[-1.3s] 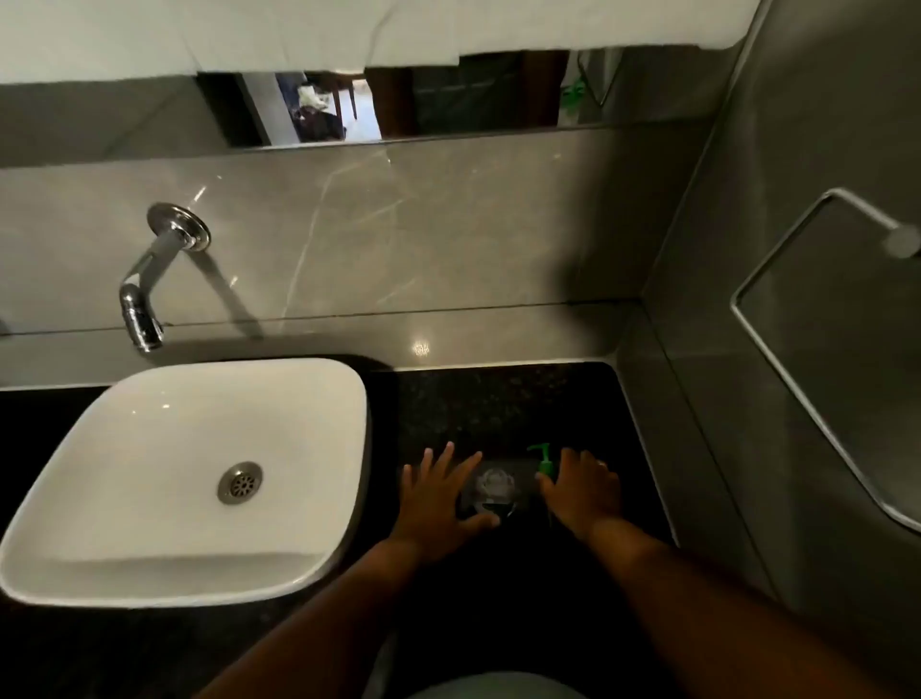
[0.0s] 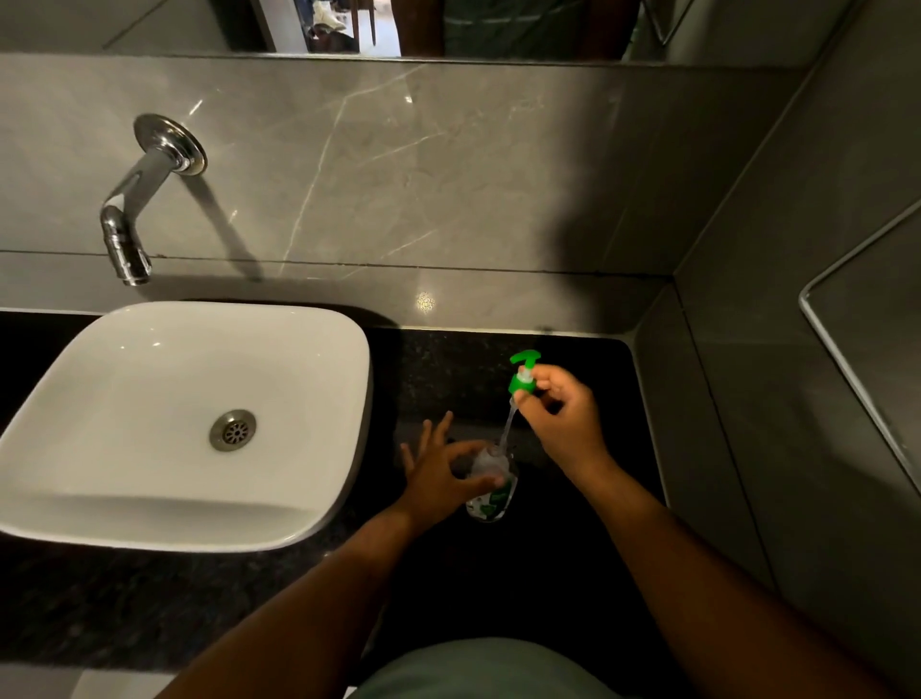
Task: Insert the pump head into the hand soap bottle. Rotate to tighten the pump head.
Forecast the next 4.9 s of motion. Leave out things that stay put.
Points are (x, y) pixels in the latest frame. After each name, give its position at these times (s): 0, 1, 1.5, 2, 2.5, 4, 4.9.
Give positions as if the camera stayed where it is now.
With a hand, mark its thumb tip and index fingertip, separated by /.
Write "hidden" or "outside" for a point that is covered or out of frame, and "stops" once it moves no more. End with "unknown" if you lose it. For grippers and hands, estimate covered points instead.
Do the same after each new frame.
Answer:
green pump head: (522, 376) (500, 427) (491, 424) (496, 429) (492, 427) (496, 433) (489, 436)
right hand: (516, 394)/(522, 373) (476, 448)/(516, 399) (468, 442)/(510, 393) (489, 453)/(507, 401) (480, 448)/(523, 399) (477, 450)/(516, 402) (483, 459)/(475, 448)

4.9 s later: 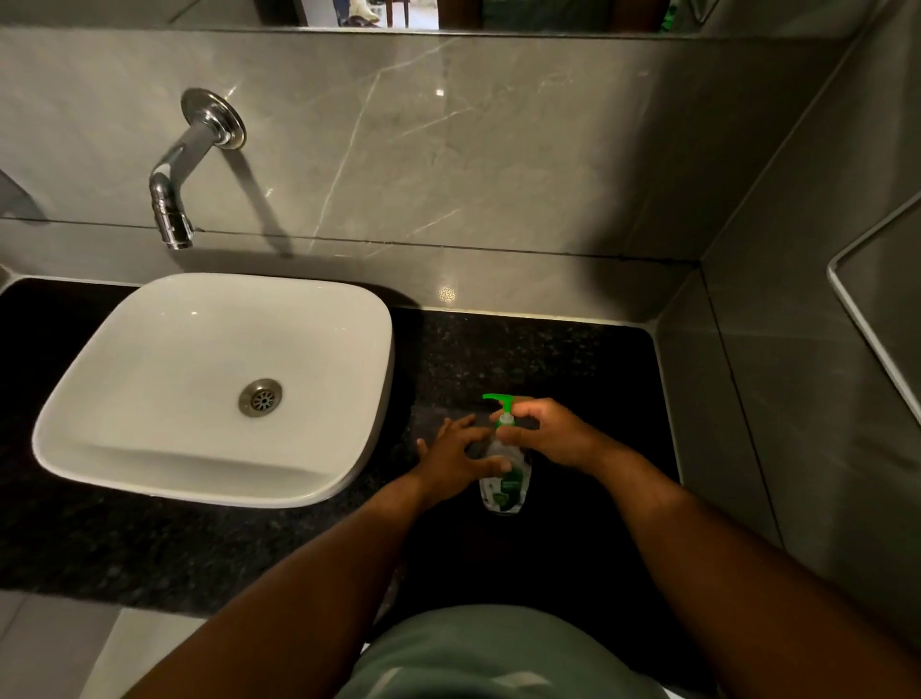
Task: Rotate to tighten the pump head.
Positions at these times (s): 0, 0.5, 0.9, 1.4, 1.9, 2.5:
clear hand soap bottle: (505, 477) (507, 477) (506, 473) (505, 452) stops
green pump head: (505, 411) (508, 406) (509, 405) (506, 428) (507, 438) (509, 444)
left hand: (512, 461)/(506, 426) (518, 452)/(497, 443) (512, 449)/(496, 433) (513, 465)/(501, 428) stops
right hand: (498, 433)/(490, 423) (497, 424)/(496, 429) (492, 418)/(497, 422) (515, 417)/(519, 386) (508, 450)/(494, 437) (511, 456)/(504, 449)

